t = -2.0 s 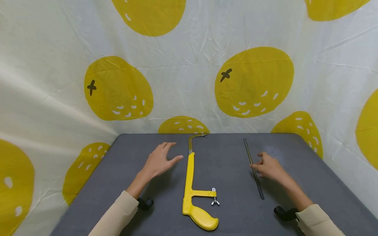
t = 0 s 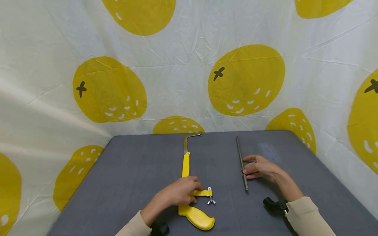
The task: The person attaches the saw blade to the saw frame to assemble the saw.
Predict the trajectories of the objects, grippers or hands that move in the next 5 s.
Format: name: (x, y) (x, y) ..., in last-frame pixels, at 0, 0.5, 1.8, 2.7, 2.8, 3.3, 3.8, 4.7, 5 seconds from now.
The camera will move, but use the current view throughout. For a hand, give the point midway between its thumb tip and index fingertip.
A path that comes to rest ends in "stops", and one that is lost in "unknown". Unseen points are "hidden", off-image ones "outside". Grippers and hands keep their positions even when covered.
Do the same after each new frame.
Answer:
thin metal saw blade: (242, 164) (236, 164) (211, 157) (207, 159) stops
right hand: (248, 166) (241, 165) (216, 159) (212, 161) (212, 161) stops

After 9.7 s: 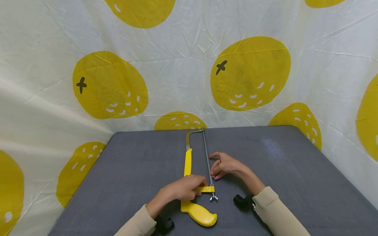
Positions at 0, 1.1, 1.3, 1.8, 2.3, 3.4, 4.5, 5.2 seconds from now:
right hand: (214, 165) (218, 170) (220, 177) (221, 200) (221, 202) stops

